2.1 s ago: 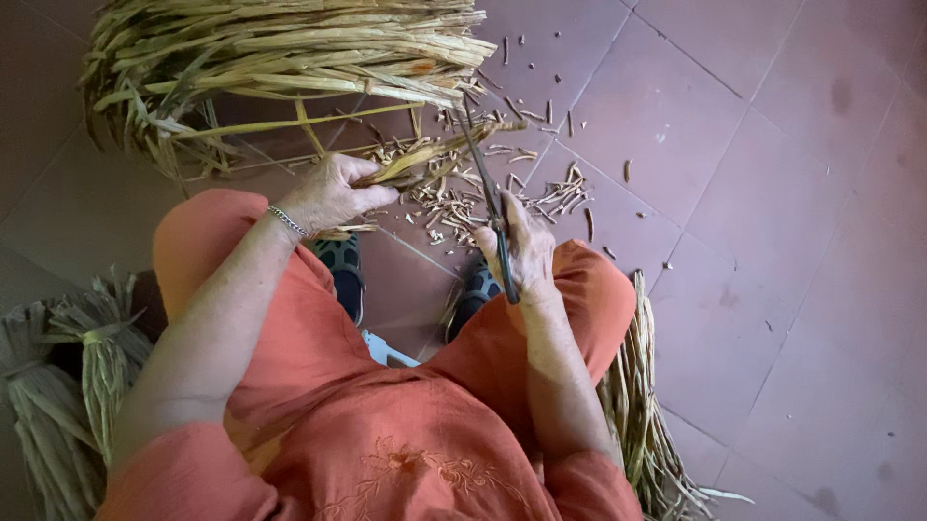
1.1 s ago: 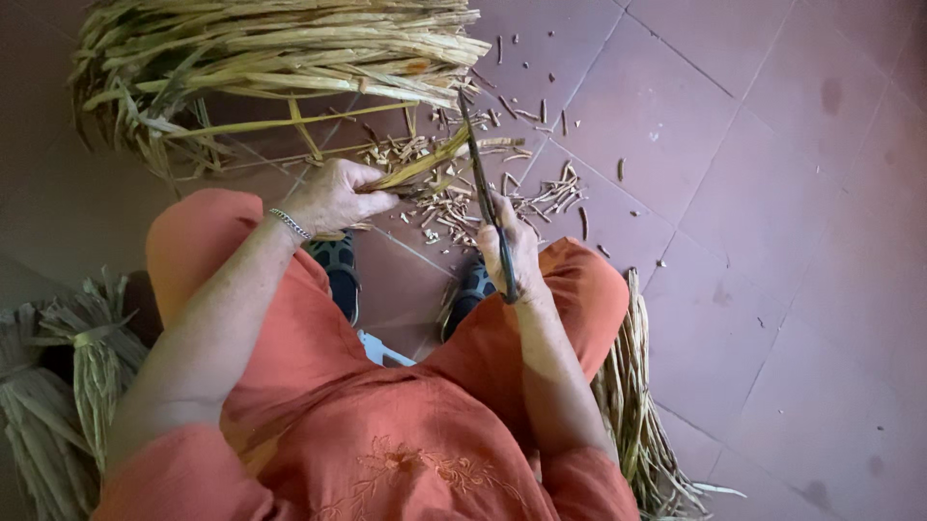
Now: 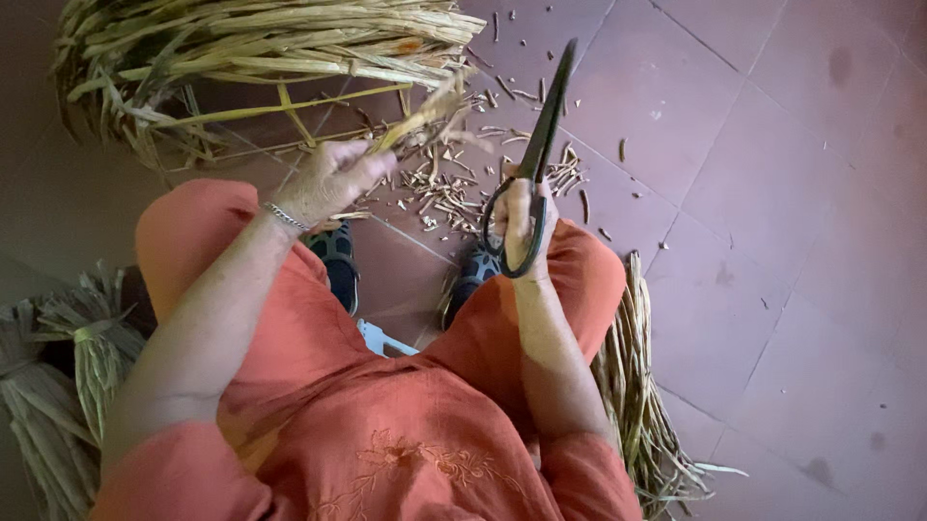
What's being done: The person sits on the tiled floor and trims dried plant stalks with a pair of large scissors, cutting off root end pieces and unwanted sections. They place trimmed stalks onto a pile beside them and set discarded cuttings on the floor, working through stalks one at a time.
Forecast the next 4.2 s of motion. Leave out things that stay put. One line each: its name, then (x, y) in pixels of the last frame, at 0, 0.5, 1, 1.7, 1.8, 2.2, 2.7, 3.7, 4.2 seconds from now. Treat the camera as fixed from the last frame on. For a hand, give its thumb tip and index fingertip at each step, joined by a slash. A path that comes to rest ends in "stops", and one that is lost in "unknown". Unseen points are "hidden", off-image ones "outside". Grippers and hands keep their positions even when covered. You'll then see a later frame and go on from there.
large black scissors: (533, 166) (494, 157) (706, 161) outside outside outside outside (528, 102) (522, 105)
small bunch of dried stalks: (403, 133) (471, 142) (553, 154) (685, 445) (672, 445) (633, 451) hidden hidden hidden
left hand: (382, 161)/(382, 173) (434, 183)/(450, 143) (391, 123)/(381, 77) (377, 158)/(386, 138) (376, 160)/(387, 146) (376, 161)/(377, 165) (370, 161)/(377, 136) unknown
right hand: (514, 183)/(505, 175) (446, 174)/(470, 151) (638, 135)/(660, 135) (751, 517)/(742, 517) outside outside (695, 506)/(693, 518) (519, 90)/(504, 90) (511, 100)/(498, 96)

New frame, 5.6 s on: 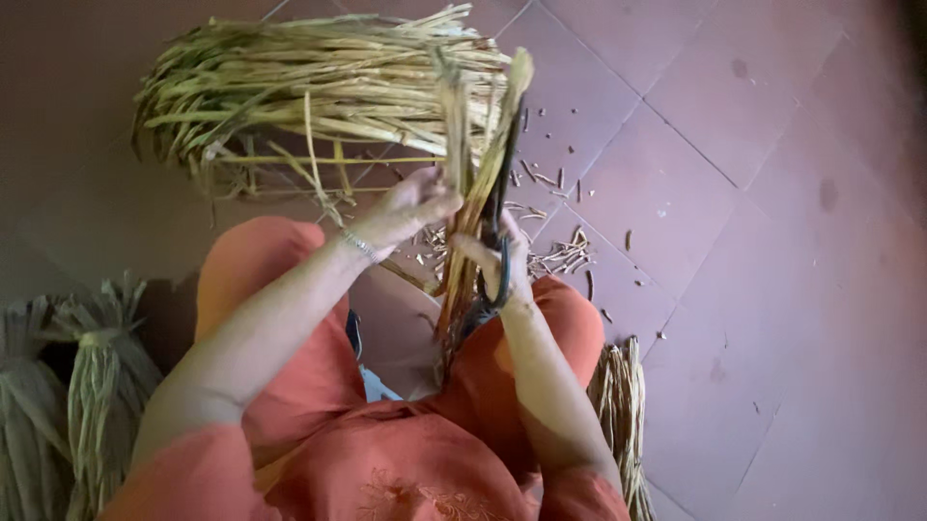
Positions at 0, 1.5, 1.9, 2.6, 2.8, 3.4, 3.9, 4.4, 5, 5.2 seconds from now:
large black scissors: (495, 207) (472, 248) (472, 252) (486, 244) (477, 244) (511, 239) (504, 224) (525, 225) (515, 217) (515, 215)
bunch of dried brown stalks: (466, 210) (357, 215) (361, 219) (367, 225) (372, 232) (384, 230) (423, 247) (430, 247) (434, 263) (433, 269)
left hand: (453, 203)/(452, 182) (391, 220)/(386, 211) (393, 223)/(390, 211) (402, 232)/(400, 232) (407, 240)/(405, 233) (406, 226)/(413, 233) (432, 245)/(436, 239) (430, 251)/(436, 249) (435, 268)/(443, 258) (433, 262)/(439, 262)
right hand: (456, 237)/(470, 205) (482, 271)/(467, 243) (478, 277)/(468, 242) (485, 268)/(485, 236) (474, 274)/(481, 236) (496, 247)/(488, 243) (459, 240)/(472, 223) (479, 231)/(500, 216) (470, 233)/(483, 213) (469, 235)/(484, 213)

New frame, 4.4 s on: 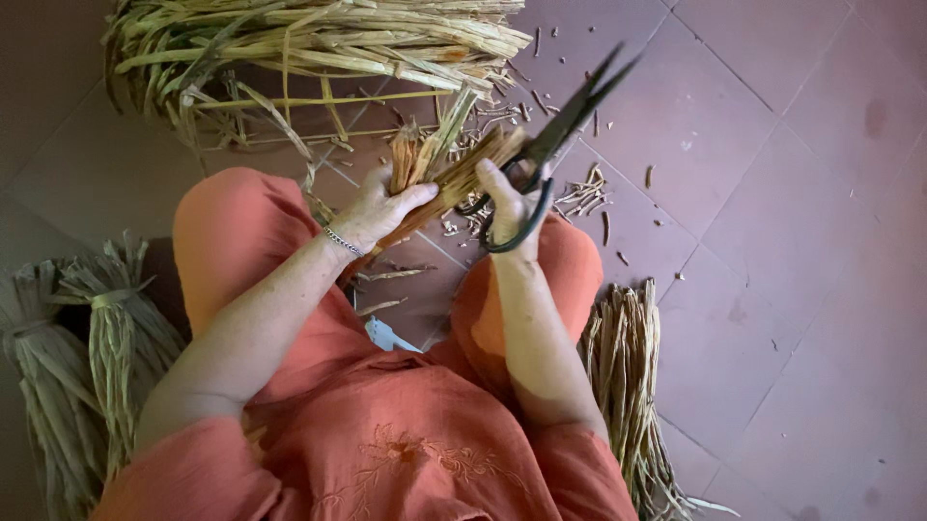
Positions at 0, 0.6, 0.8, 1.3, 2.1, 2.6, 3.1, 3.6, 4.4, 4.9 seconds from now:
large black scissors: (536, 155) (524, 145) (524, 143) (500, 147) (500, 143) (514, 139) (505, 136) (473, 174) (472, 181) (523, 164)
bunch of dried brown stalks: (432, 185) (437, 202) (437, 209) (429, 205) (422, 206) (436, 184) (423, 177) (381, 158) (391, 167) (422, 179)
left hand: (432, 190)/(439, 187) (439, 207)/(447, 197) (437, 202)/(443, 201) (424, 164)/(421, 160) (392, 125)/(391, 141) (441, 200)/(443, 158) (436, 188)/(432, 160) (410, 139)/(409, 138) (420, 151)/(419, 163) (453, 193)/(453, 163)
right hand: (484, 164)/(507, 146) (474, 166)/(488, 143) (473, 168)/(490, 143) (448, 171)/(469, 147) (447, 184)/(463, 146) (455, 169)/(479, 136) (468, 164)/(488, 138) (482, 190)/(472, 166) (474, 203)/(468, 189) (472, 185)/(498, 155)

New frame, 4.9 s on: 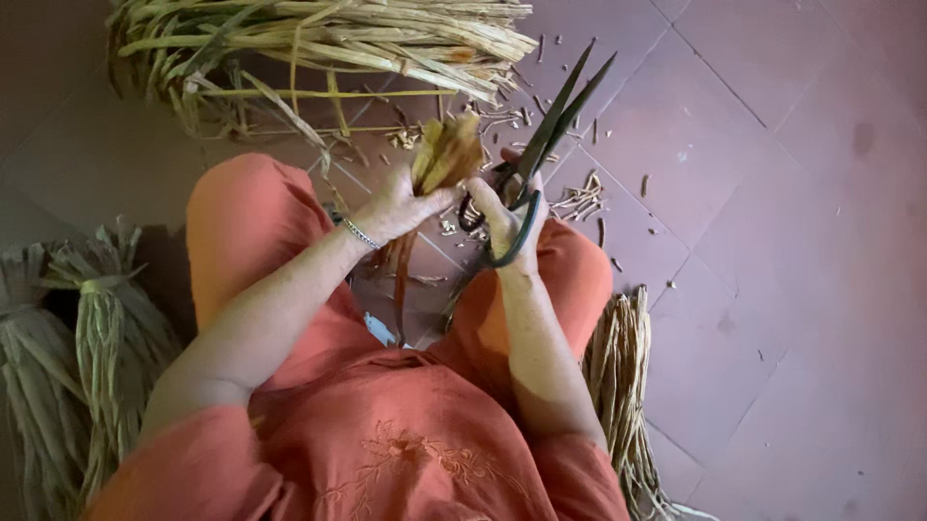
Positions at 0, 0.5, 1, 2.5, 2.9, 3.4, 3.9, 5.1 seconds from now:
large black scissors: (529, 166) (534, 160) (512, 154) (642, 255) (554, 275) (480, 259) (490, 232) (567, 175)
bunch of dried brown stalks: (427, 177) (441, 193) (455, 192) (446, 229) (401, 173) (386, 109) (336, 113) (406, 140)
left hand: (457, 192)/(458, 162) (461, 211)/(462, 188) (473, 225)/(470, 163) (367, 129)/(375, 141) (324, 26)/(339, 42) outside (339, 33)/(342, 44) (413, 133)/(416, 146)
right hand: (477, 184)/(504, 156) (497, 175)/(514, 145) (464, 187)/(493, 151) (605, 299)/(610, 258) (539, 321)/(535, 292) (464, 281)/(469, 262) (479, 232)/(479, 227) (550, 209)/(556, 167)

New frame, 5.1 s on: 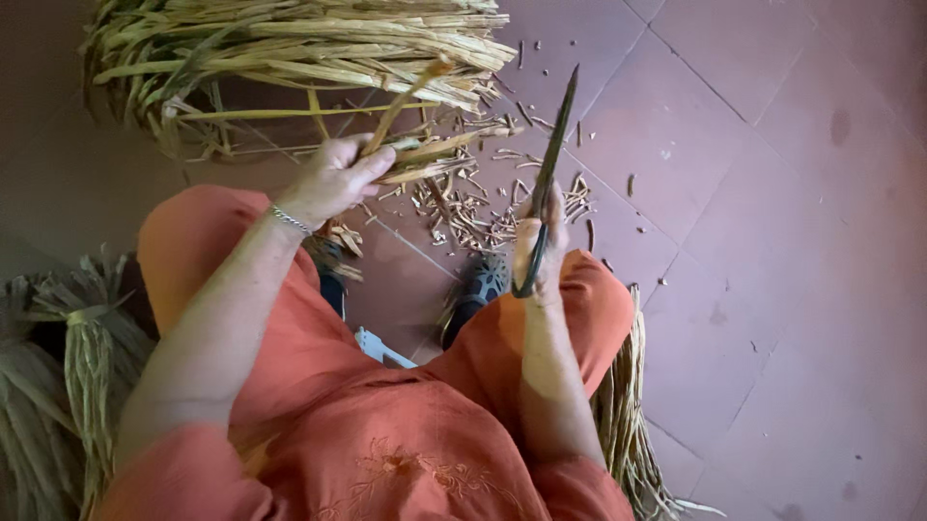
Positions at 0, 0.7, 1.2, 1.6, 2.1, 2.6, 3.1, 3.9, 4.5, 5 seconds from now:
large black scissors: (543, 188) (514, 199) (489, 204) (520, 197) (472, 233) (473, 215) (500, 198) (693, 208) outside outside
bunch of dried brown stalks: (384, 162) (401, 177) (399, 168) (390, 166) (312, 147) (326, 158) (399, 161) (579, 191) (728, 411) (622, 470)
left hand: (391, 155)/(395, 166) (412, 177)/(414, 182) (413, 170)/(419, 170) (404, 161)/(408, 171) (319, 97)/(320, 120) (332, 125)/(339, 136) (393, 152)/(423, 141) (413, 155)/(410, 94) (372, 166)/(375, 134) (355, 175)/(359, 149)
right hand: (527, 223)/(533, 180) (505, 221)/(494, 209) (481, 225)/(497, 194) (524, 211)/(497, 208) (509, 225)/(451, 238) (507, 206)/(448, 214) (458, 213)/(480, 196) (626, 181)/(655, 169) (804, 478)/(825, 500) outside

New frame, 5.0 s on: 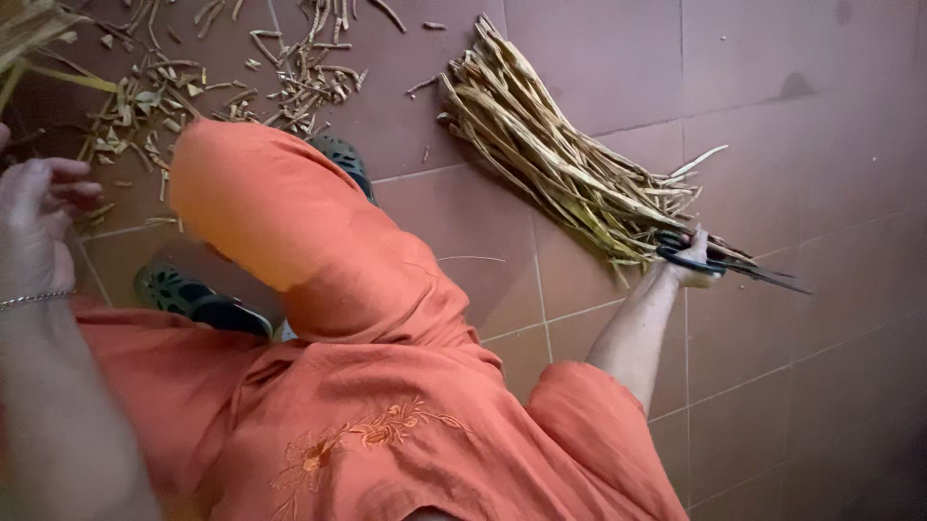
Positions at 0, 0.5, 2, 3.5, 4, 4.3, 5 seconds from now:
large black scissors: (720, 262) (685, 239) outside (66, 176) (23, 72) outside outside
left hand: (44, 187)/(15, 155) (42, 176)/outside outside outside outside outside (26, 94)/outside
right hand: (692, 220)/(697, 226) (685, 208)/(682, 216) outside (75, 170)/(42, 152) (40, 99)/(11, 74) (18, 12)/outside outside

